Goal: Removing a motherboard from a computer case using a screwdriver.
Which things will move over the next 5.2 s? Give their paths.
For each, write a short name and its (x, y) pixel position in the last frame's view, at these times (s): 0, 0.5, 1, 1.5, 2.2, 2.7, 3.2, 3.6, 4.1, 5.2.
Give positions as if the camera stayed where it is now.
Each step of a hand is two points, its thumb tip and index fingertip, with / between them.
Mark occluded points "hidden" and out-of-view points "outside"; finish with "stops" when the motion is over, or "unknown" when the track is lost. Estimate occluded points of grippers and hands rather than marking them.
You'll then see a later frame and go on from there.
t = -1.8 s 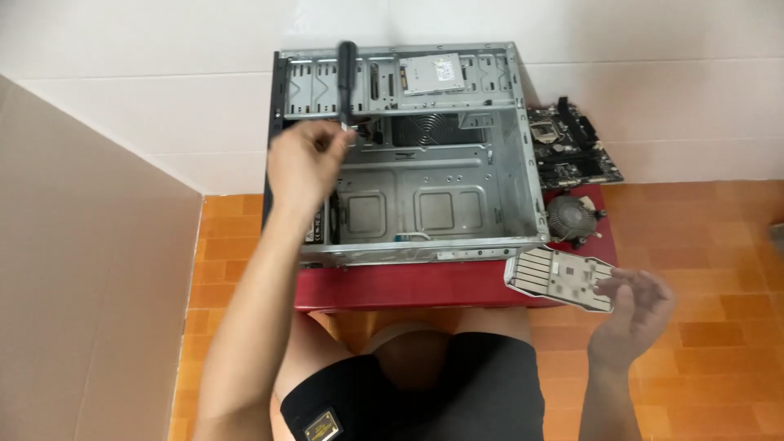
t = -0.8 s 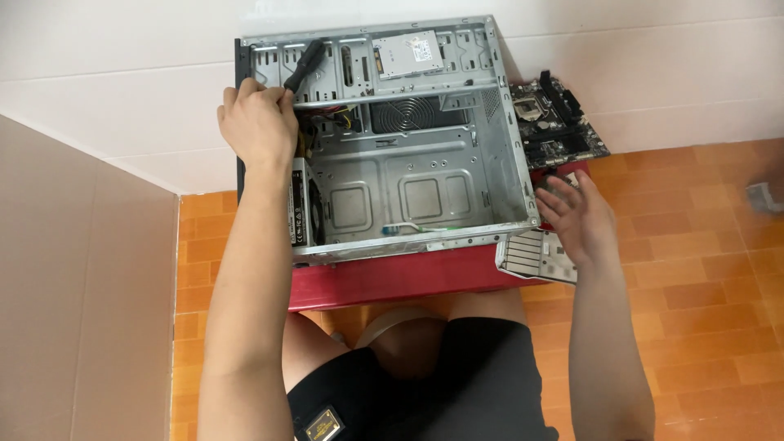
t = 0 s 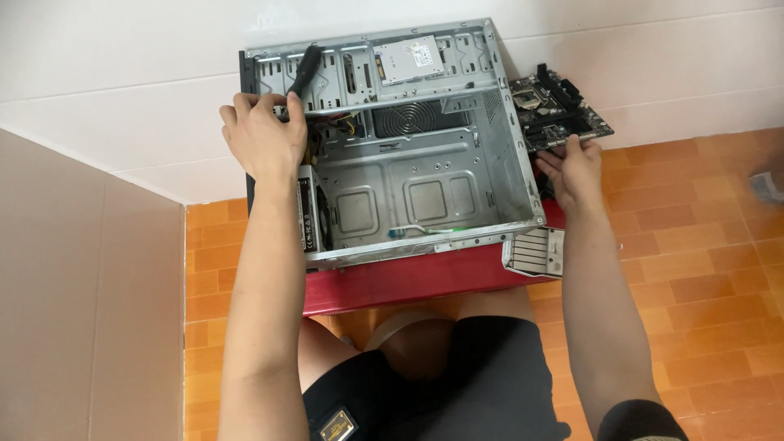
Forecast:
black motherboard: (555, 113) (554, 112) (624, 87) (561, 100) (438, 162) (425, 152) (415, 174) (417, 176) (408, 188) (405, 199)
left hand: (292, 97)/(285, 106) (289, 99)/(283, 108) (280, 100)/(276, 106) (306, 100)/(310, 99) (360, 129)/(354, 102) (348, 127)/(353, 91) (349, 140)/(362, 108) (351, 157)/(368, 123) (339, 159)/(356, 140) (357, 162)/(352, 158)
right hand: (578, 132)/(575, 135) (579, 129)/(575, 120) (661, 134)/(665, 112) (645, 152)/(640, 123) (511, 147)/(489, 130) (492, 140)/(473, 114) (475, 144)/(471, 139) (470, 129)/(475, 130) (435, 132)/(458, 134) (432, 154)/(455, 142)

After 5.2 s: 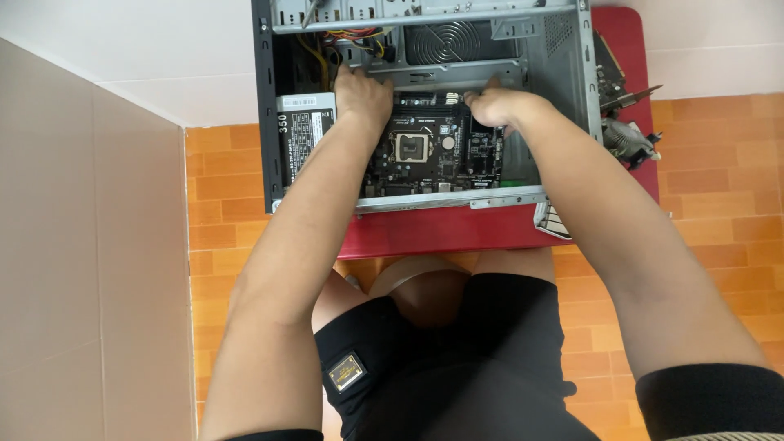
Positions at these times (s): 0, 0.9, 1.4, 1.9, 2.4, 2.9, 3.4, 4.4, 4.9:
left hand: (381, 95)/(375, 90) (372, 96)/(367, 88) (369, 104)/(368, 86) (371, 105)/(367, 88) (370, 111)/(369, 82) (372, 100)/(368, 85) (368, 105)/(356, 103) stops
right hand: (471, 94)/(497, 82) (464, 98)/(483, 93) (462, 97)/(482, 94) (462, 95)/(482, 94) (461, 96)/(484, 93) (461, 95)/(481, 93) (460, 96)/(475, 100) (469, 102)/(471, 107) (478, 98)/(472, 101)

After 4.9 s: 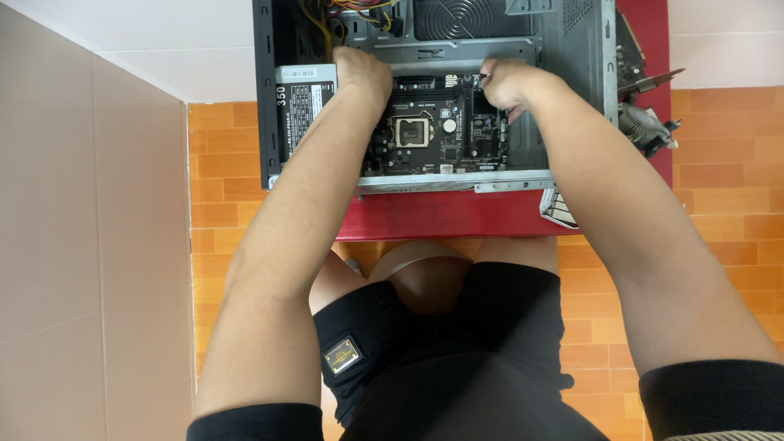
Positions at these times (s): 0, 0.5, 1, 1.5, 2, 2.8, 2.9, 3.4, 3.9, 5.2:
left hand: (374, 82)/(361, 81) (375, 79)/(361, 80) (376, 78)/(360, 77) (374, 76)/(360, 77) (372, 83)/(359, 79) (371, 77)/(360, 76) (371, 79)/(358, 76) (371, 82)/(358, 76) (367, 98)/(355, 80) (371, 86)/(360, 79)

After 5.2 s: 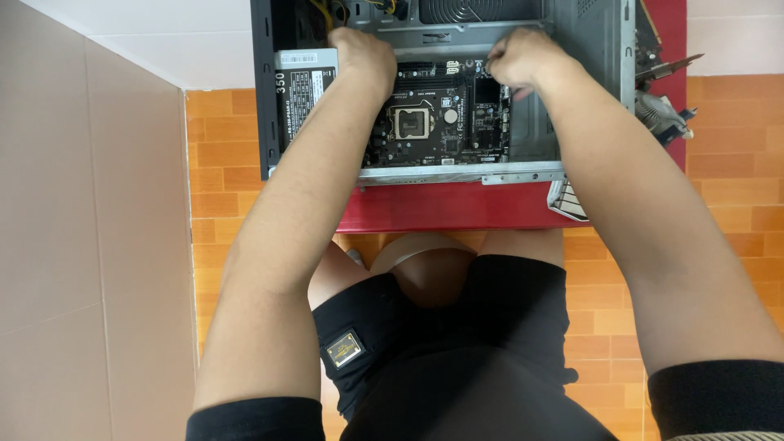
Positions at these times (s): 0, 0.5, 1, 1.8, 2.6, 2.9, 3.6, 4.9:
black motherboard: (437, 115) (437, 111) (446, 87) (461, 72) (462, 74) (463, 59) (454, 44) (463, 59)
green and white toothbrush: hidden hidden (481, 154) (481, 154) (481, 154) (481, 154) (468, 159) (688, 58)
left hand: (373, 71)/(362, 64) (369, 69)/(360, 52) (375, 43)/(363, 19) (467, 85)/(453, 42) (454, 120)/(461, 85) (457, 109)/(469, 70) (458, 92)/(449, 63) (456, 113)/(444, 89)
right hand: (500, 68)/(491, 71) (495, 58)/(507, 67) (511, 33)/(510, 51) (533, 34)/(529, 47) (540, 28)/(539, 57) (545, 31)/(536, 59) (472, 155)/(485, 139) (680, 81)/(684, 63)

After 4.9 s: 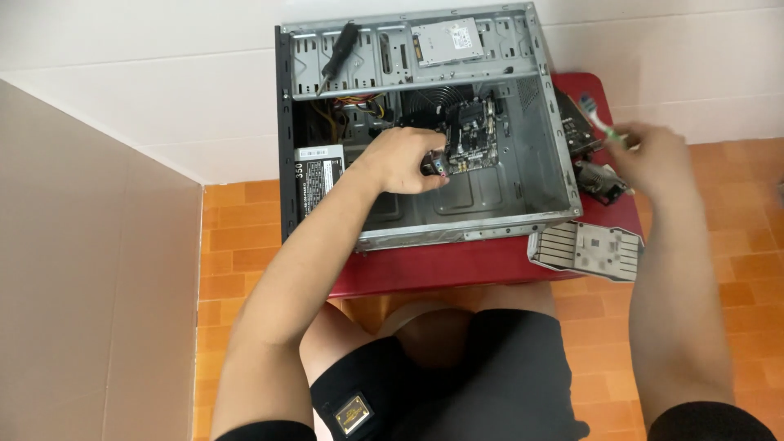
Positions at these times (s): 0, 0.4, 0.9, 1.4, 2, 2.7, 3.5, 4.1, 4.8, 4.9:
black motherboard: (439, 138) (434, 155) (430, 158) (420, 162) (429, 153) (432, 152) (429, 156) stops
green and white toothbrush: (609, 129) (573, 115) stops
left hand: (437, 179)/(426, 161) (433, 195)/(428, 174) (430, 201)/(427, 181) (426, 205)/(423, 184) (431, 192)/(433, 174) (434, 197)/(433, 183) (409, 148)/(398, 144) (379, 162)/(371, 134) (367, 170)/(366, 166) (367, 169)/(366, 167)
right hand: (613, 145)/(614, 132) (584, 126)/(579, 116) (564, 125)/(565, 96) (571, 117)/(577, 103) (568, 79)/(558, 68) (462, 127)/(490, 114) (467, 132)/(490, 116) stops

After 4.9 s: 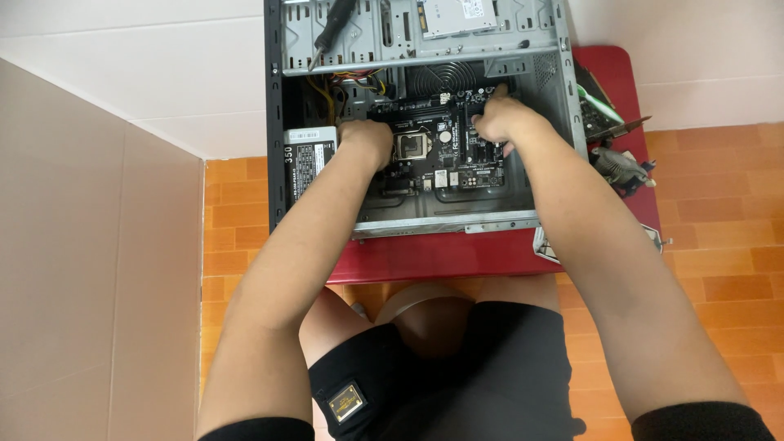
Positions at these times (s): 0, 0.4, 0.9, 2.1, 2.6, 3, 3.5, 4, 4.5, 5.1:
black motherboard: (436, 143) (437, 147) (435, 149) (435, 159) (434, 165) (434, 167) (436, 167) (432, 168) stops
left hand: (371, 151)/(370, 149) (373, 139)/(371, 143) (371, 141)/(368, 145) (373, 159)/(367, 143) (377, 182)/(366, 147) (378, 186)/(368, 151) (377, 180)/(368, 152) (372, 186)/(368, 151) (371, 173)/(366, 147) (368, 177)/(364, 149)
right hand: (479, 118)/(506, 96) (480, 120)/(505, 104) (476, 122)/(507, 102) (477, 138)/(501, 145) (477, 144)/(501, 154) (476, 146)/(504, 159) (477, 147)/(513, 148) (474, 149)/(506, 146) (473, 144)/(504, 145) (469, 150)/(502, 165)

